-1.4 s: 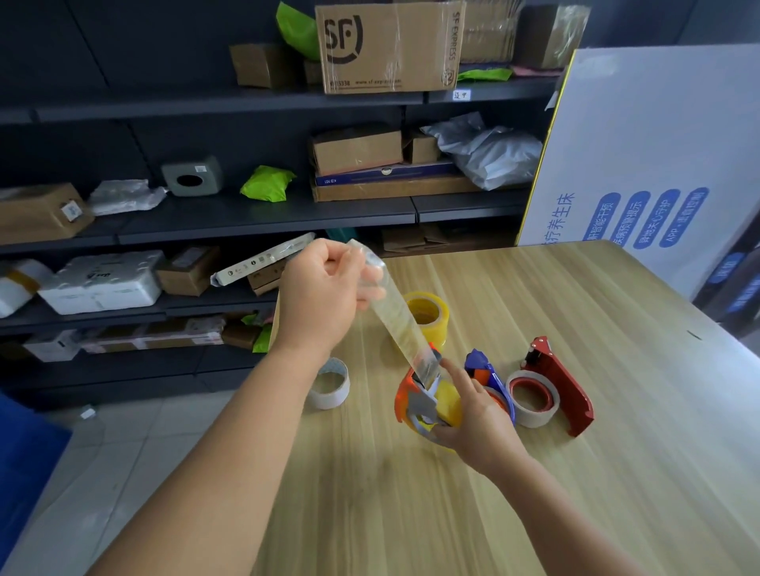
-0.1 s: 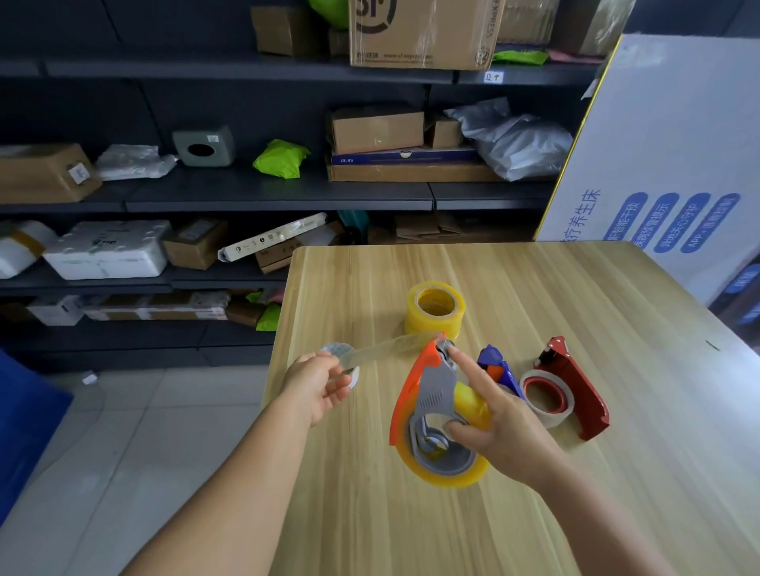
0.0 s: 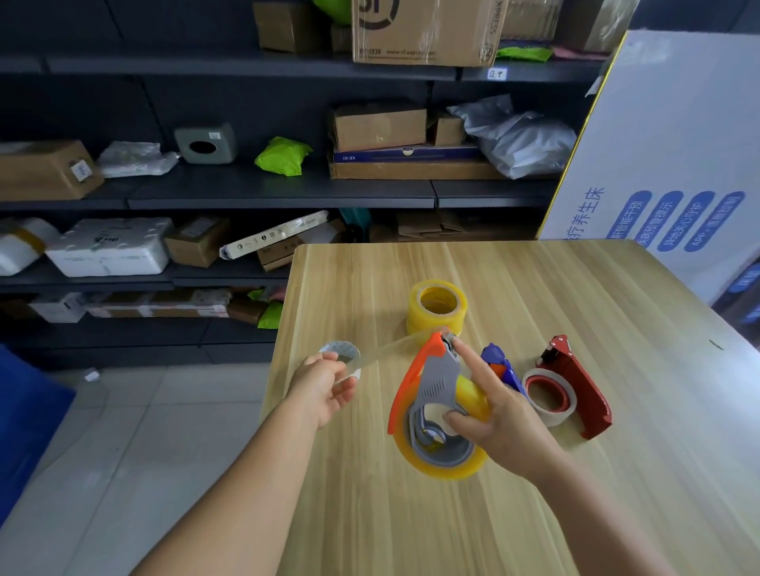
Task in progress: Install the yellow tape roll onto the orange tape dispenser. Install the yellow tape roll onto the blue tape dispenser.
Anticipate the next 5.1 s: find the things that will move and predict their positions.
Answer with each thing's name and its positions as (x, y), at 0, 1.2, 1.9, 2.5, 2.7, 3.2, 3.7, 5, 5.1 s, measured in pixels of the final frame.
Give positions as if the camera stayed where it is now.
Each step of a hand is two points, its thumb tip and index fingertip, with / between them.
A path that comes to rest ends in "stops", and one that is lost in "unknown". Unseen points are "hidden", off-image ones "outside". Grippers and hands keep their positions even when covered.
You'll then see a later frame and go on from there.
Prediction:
orange and grey tape dispenser with yellow roll: (436, 410) (417, 394) (424, 475) outside outside outside outside hidden hidden
left hand: (340, 375)/(340, 358) (340, 399)/(371, 403) outside/(403, 499) outside outside outside outside outside/(341, 528) outside/(370, 503)
right hand: (446, 411)/(452, 334) (423, 391)/(450, 324) (428, 459)/(458, 397) outside/(400, 536) outside/(379, 568) outside outside/(320, 571) outside/(393, 499) outside/(424, 485)

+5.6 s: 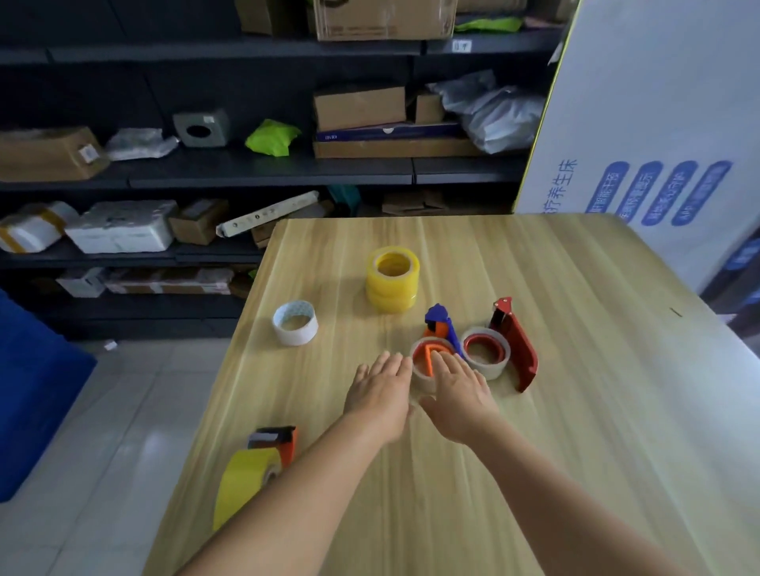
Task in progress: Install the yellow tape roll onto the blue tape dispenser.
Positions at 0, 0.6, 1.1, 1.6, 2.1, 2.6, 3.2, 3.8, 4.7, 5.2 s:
blue and orange tape dispenser: (439, 335) (426, 348) (428, 343) (419, 350) stops
brown tape roll with red core: (430, 360) (420, 369) (424, 365) (415, 363) (399, 320) (344, 333) stops
yellow tape roll: (393, 270) (393, 270) (393, 270) (393, 270) (393, 270) (393, 270) (393, 268) (393, 265) (410, 272) (399, 278)
left hand: (409, 393)/(407, 346) (428, 390)/(407, 366) (436, 397)/(414, 340) (406, 366)/(404, 344) (410, 334)/(383, 304) (349, 362)/(330, 327) (374, 295)/(362, 269) (377, 266)/(360, 263) (389, 291)/(383, 255) (405, 304)/(383, 277)
right hand: (421, 389)/(431, 343) (454, 368)/(443, 335) (421, 383)/(419, 330) (413, 386)/(410, 328) (400, 349)/(399, 297) (348, 360)/(343, 316) (395, 288)/(387, 261) (398, 295)/(392, 279) (436, 267)/(434, 245) (416, 276)/(426, 246)

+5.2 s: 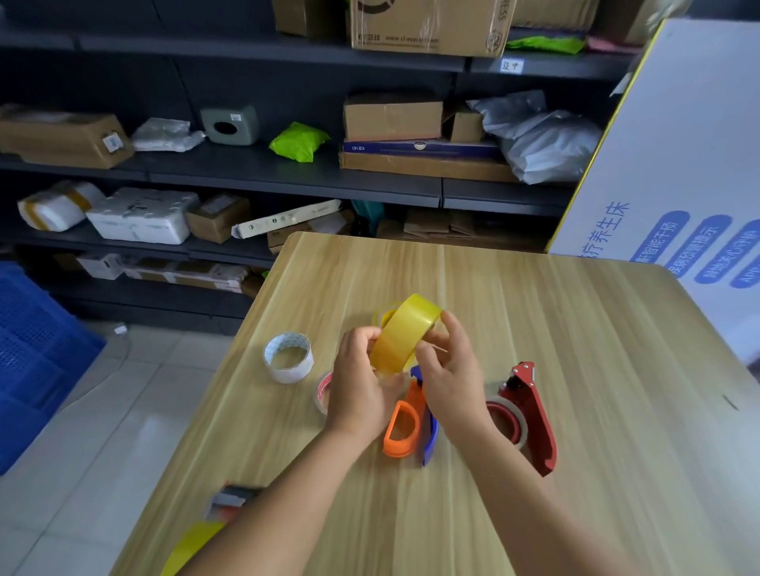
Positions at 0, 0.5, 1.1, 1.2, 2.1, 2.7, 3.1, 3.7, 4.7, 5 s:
blue and orange tape dispenser: (411, 422) (411, 422) (411, 422) (411, 422) (411, 422) (413, 407) (420, 415) (417, 426) (420, 430) (421, 436)
yellow tape roll: (405, 334) (409, 343) (411, 391) (412, 399) (395, 436) (371, 446) (396, 453) (411, 462) (437, 463) (443, 459)
left hand: (406, 372)/(385, 337) (417, 379)/(389, 346) (426, 395)/(406, 339) (416, 397)/(404, 350) (387, 435)/(390, 386) (370, 419)/(363, 405) (390, 420)/(374, 416) (396, 432)/(376, 442) (414, 444)/(407, 436) (411, 428)/(410, 434)
right hand: (422, 342)/(440, 305) (415, 357)/(431, 320) (423, 382)/(410, 353) (424, 386)/(408, 361) (403, 397)/(394, 369) (414, 437)/(419, 410) (453, 454)/(443, 430) (419, 463)/(415, 430) (449, 476)/(426, 444) (458, 462)/(432, 450)

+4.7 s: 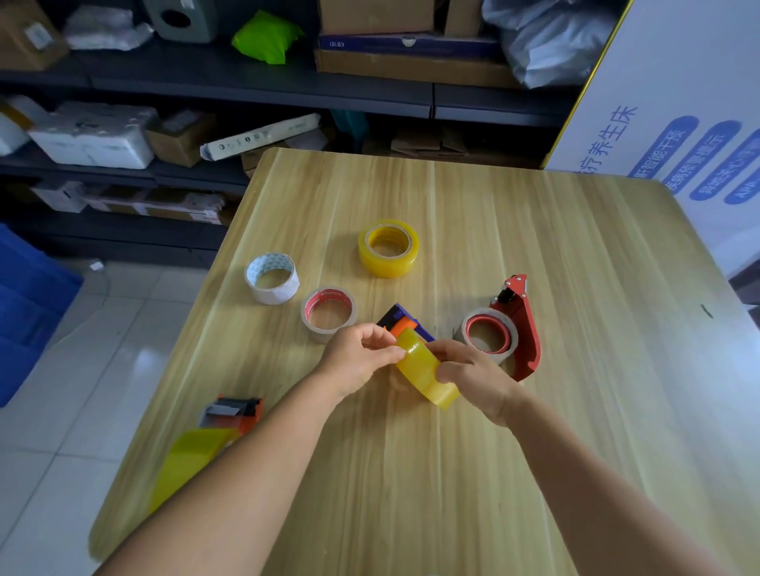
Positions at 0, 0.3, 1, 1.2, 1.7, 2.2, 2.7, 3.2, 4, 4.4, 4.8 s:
blue and orange tape dispenser: (410, 338) (410, 343) (423, 361) (422, 361) (420, 362) (421, 363) (421, 359) (419, 335) (415, 294) (418, 287) (417, 279)
yellow tape roll: (426, 368) (432, 365) (440, 361) (439, 361) (438, 360) (436, 363) (439, 360) (431, 335) (430, 310) (437, 304) (435, 299)
left hand: (403, 353)/(397, 345) (400, 338)/(400, 343) (406, 326)/(403, 340) (393, 318)/(396, 330) (410, 347)/(407, 345) (391, 324)/(394, 334) (417, 326)/(428, 331) (394, 284)/(405, 297) (376, 229)/(391, 238) (368, 223)/(382, 230) (359, 218)/(371, 220)
right hand: (438, 378)/(415, 353) (446, 365)/(421, 358) (422, 345)/(428, 347) (423, 349)/(429, 348) (419, 348)/(424, 341) (418, 358)/(426, 344) (419, 355)/(428, 331) (407, 335)/(430, 300) (398, 315)/(426, 268) (412, 300)/(433, 235) (411, 299)/(423, 231)

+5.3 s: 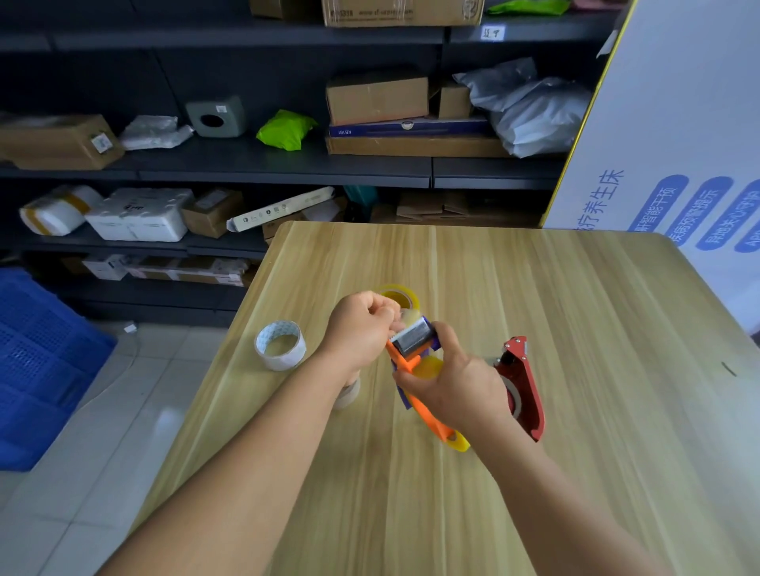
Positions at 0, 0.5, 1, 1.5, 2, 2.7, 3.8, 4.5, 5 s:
blue and orange tape dispenser: (418, 374) (423, 385) (425, 383) (424, 382) (429, 369) (433, 370) (434, 371) (417, 370) (419, 364)
yellow tape roll: (436, 398) (443, 410) (442, 407) (444, 404) (451, 389) (458, 388) (455, 393) (434, 393) (429, 392)
left hand: (381, 310)/(395, 311) (387, 325)/(408, 331) (413, 331)/(406, 334) (409, 316)/(400, 331) (426, 279)/(413, 296) (415, 217)/(412, 238) (341, 326)/(340, 337) (370, 377)/(359, 366) (383, 376)/(395, 382)
right hand: (396, 364)/(433, 325) (398, 370)/(433, 334) (403, 374)/(436, 338) (400, 375)/(432, 318) (411, 365)/(437, 317) (418, 372)/(447, 334) (419, 377)/(443, 321) (411, 347)/(428, 296) (417, 330)/(430, 289)

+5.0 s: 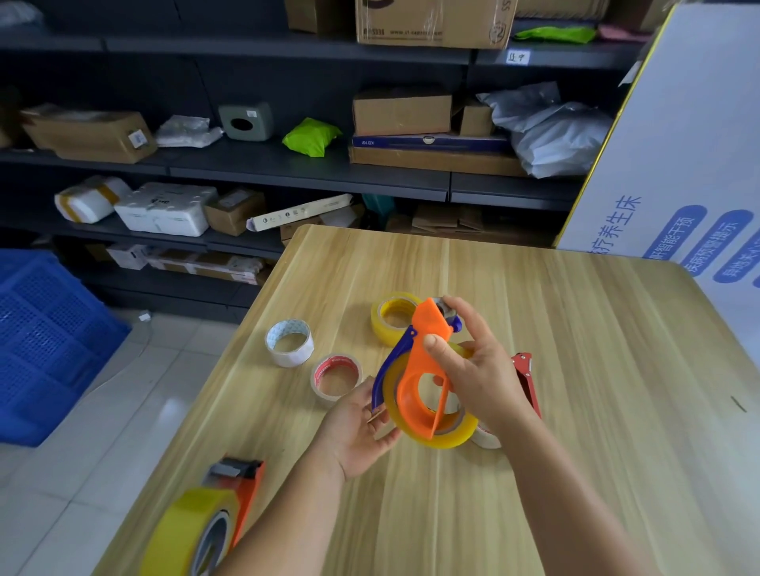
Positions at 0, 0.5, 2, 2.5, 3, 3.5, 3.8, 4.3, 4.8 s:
blue and orange tape dispenser: (423, 368) (424, 366) outside (291, 563) (294, 553) (285, 560) (286, 560) (297, 556) (297, 572)
yellow tape roll: (431, 397) (432, 395) outside (304, 563) (314, 559) (305, 565) (291, 565) (295, 562) (289, 557)
left hand: (386, 379)/(399, 386) (432, 445)/(406, 380) outside outside outside outside outside/(281, 554) outside/(278, 564) (268, 574)/(253, 518)
right hand: (423, 335)/(439, 297) (424, 323)/(444, 296) (304, 563)/(352, 504) (288, 526)/(352, 484) (310, 521)/(339, 495) (299, 518)/(328, 495) (298, 520)/(328, 493) (298, 528)/(317, 495) (307, 524)/(337, 504)

